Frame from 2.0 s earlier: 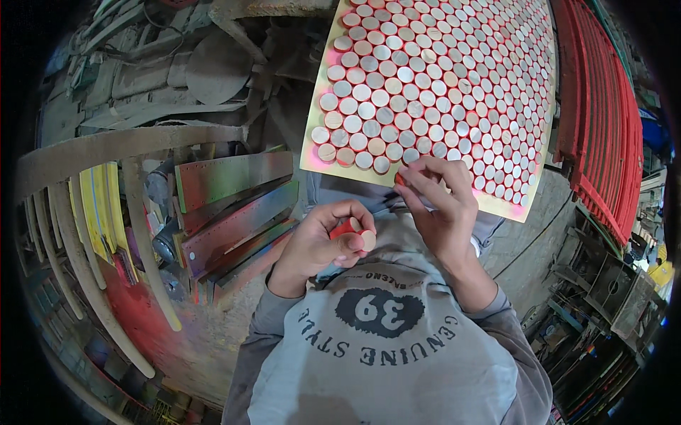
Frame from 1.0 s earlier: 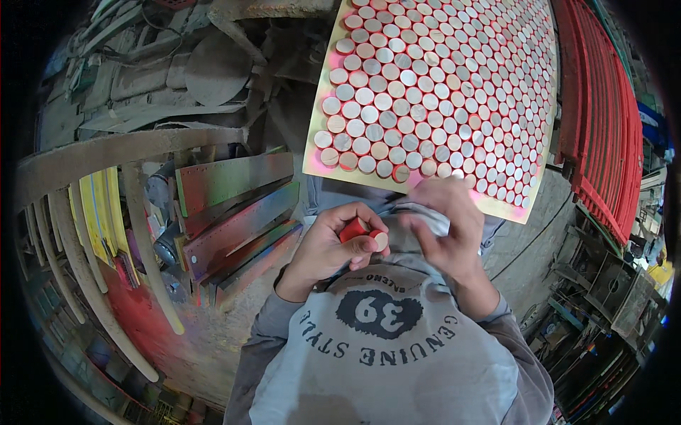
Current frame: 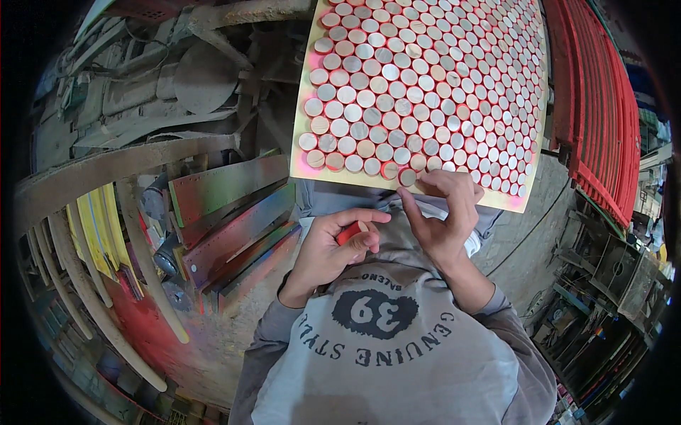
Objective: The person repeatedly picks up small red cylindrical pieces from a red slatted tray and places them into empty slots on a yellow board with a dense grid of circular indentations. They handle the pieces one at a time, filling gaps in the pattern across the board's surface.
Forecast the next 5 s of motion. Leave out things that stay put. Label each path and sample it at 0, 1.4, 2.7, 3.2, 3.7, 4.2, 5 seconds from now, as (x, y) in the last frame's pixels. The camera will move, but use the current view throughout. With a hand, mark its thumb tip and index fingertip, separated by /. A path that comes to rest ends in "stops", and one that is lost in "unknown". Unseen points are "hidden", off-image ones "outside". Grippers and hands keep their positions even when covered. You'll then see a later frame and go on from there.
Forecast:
small red cylindrical piece: hidden (393, 245) (422, 178) stops
small red cylindrical piece: hidden hidden (391, 239) (438, 202) (437, 184) stops
small red cylindrical piece: hidden hidden hidden hidden hidden (390, 245) (446, 193)
left hand: (378, 236)/(388, 217) (387, 253)/(394, 237) (391, 253)/(397, 235) (409, 252)/(416, 226) (408, 260)/(414, 223) (394, 259)/(413, 217) (384, 260)/(413, 249)
right hand: (408, 192)/(425, 178) (412, 256)/(397, 237) (423, 200)/(437, 199) (430, 220)/(442, 203) (432, 200)/(455, 183) (430, 222)/(445, 201) (434, 208)/(456, 189)

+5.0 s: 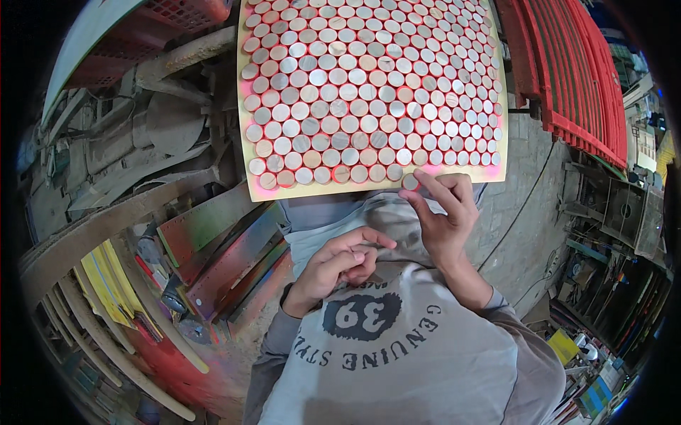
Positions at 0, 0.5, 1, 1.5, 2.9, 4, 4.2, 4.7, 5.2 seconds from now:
small red cylindrical piece: hidden (359, 257) (365, 258) hidden (426, 173) stops
left hand: (361, 262)/(391, 244) (357, 269)/(395, 245) (359, 270)/(394, 240) (398, 252)/(398, 191) (375, 238)/(380, 208) (430, 236)/(426, 200) (430, 229)/(421, 193) (440, 232)/(441, 193) (474, 220)/(468, 183)
right hand: (405, 198)/(421, 174) (412, 190)/(431, 176) (409, 187)/(427, 174) (411, 244)/(405, 230) (414, 182)/(433, 169) (582, 55)/(590, 64) (577, 51)/(584, 60) (600, 66)/(598, 74) (478, 235)/(494, 209)

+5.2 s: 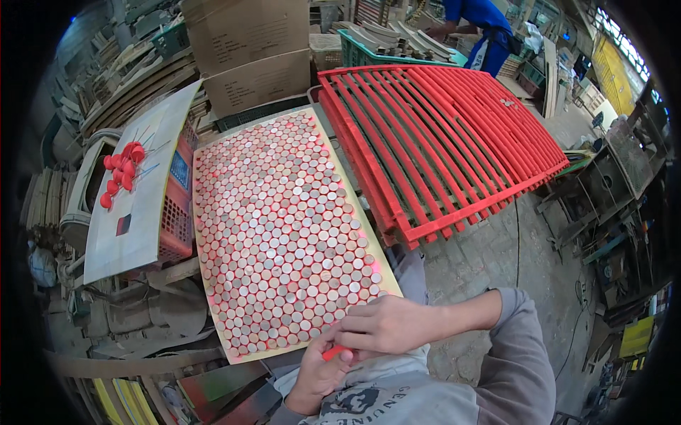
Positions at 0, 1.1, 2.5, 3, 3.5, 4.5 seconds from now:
bunch of red cylindrical pieces: (336, 353) (303, 350) (322, 355) (318, 361) (322, 360) (302, 367)
left hand: (345, 350)/(352, 325) (324, 354)/(318, 333) (337, 360)/(327, 341) (340, 365)/(324, 349) (343, 364)/(329, 348) (320, 369)/(309, 357)
right hand: (352, 358)/(353, 339) (330, 361)/(315, 340) (354, 357)/(348, 337) (349, 370)/(344, 351) (351, 368)/(345, 351) (349, 329)/(355, 316)

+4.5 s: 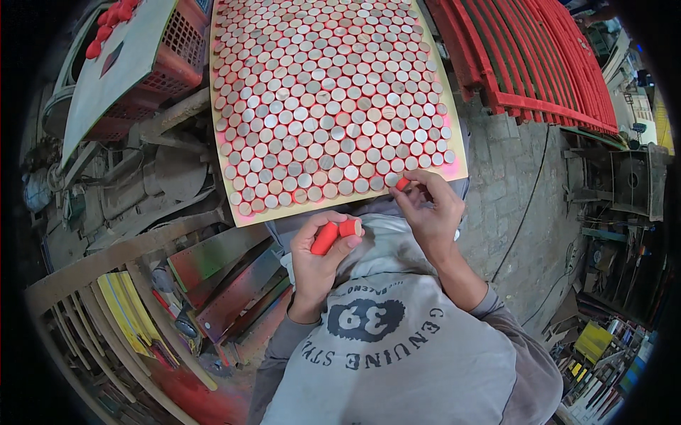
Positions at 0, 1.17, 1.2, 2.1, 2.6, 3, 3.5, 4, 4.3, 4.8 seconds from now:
bunch of red cylindrical pieces: (333, 234) (368, 236) (370, 237) (376, 242) (377, 231) (370, 225) (377, 232) (371, 237) (376, 245) (388, 247)
left hand: (357, 239)/(344, 221) (384, 236)/(384, 214) (386, 236)/(387, 214) (396, 249)/(400, 228) (398, 231)/(397, 213) (389, 222)/(387, 208) (395, 229)/(390, 207) (390, 230)/(388, 216) (394, 240)/(396, 226) (405, 245)/(406, 228)
right hand: (398, 190)/(410, 175) (403, 242)/(405, 221) (406, 240)/(406, 222) (409, 249)/(405, 226) (406, 233)/(402, 211) (405, 225)/(407, 204) (395, 200)/(392, 224) (398, 211)/(400, 227) (399, 226)/(407, 233) (416, 223)/(418, 235)

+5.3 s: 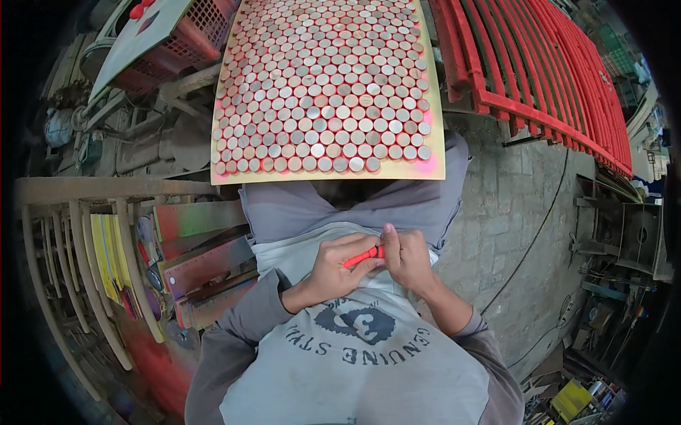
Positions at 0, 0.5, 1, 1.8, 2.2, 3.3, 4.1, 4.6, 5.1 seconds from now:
small red cylindrical piece: hidden hidden hidden hidden hidden (389, 242) (406, 170) stops
bunch of red cylindrical pieces: (363, 256) (360, 232) (355, 217) (339, 235) (346, 227) (367, 237) (357, 227) (342, 218) (363, 261)
left hand: (378, 260)/(382, 241) (374, 236)/(376, 211) (379, 225)/(384, 198) (361, 237)/(372, 232) (359, 233)/(377, 220) (372, 246)/(382, 232) (361, 239)/(367, 221) (352, 231)/(359, 210) (361, 249)/(355, 265)
right hand: (382, 227)/(385, 253) (389, 221)/(382, 228) (400, 237)/(394, 201) (397, 187)/(412, 176) (391, 185)/(407, 174) (387, 257)/(388, 235) (405, 181)/(422, 173) (395, 205)/(407, 193) (357, 280)/(379, 249)

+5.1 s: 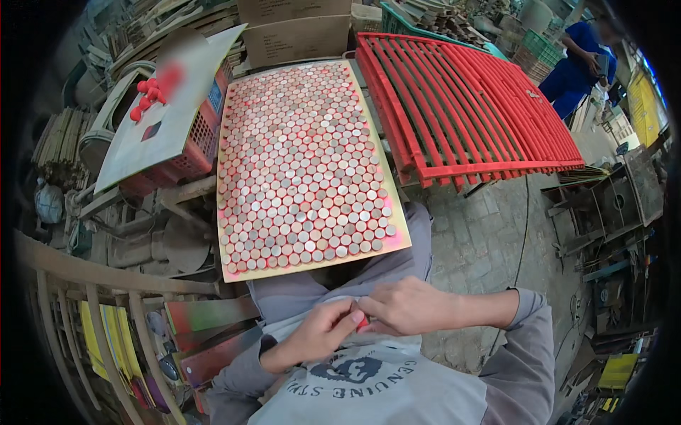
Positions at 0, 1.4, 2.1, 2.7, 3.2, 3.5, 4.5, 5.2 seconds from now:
bunch of red cylindrical pieces: (362, 321) hidden (326, 296) (340, 290) (351, 278) (351, 278) (360, 291) (354, 291)
left hand: (358, 312)/(357, 327) (313, 279)/(336, 304) (309, 275)/(323, 307) (332, 267)/(338, 299) (345, 255)/(348, 288) (344, 255)/(348, 287) (357, 271)/(372, 279) (343, 256)/(375, 253)
right hand: (361, 336)/(372, 309) (322, 274)/(334, 278) (380, 256)/(407, 243) (377, 254)/(408, 246) (394, 255)/(403, 245) (393, 256)/(400, 247) (371, 294)/(366, 268) (365, 304)/(359, 287)

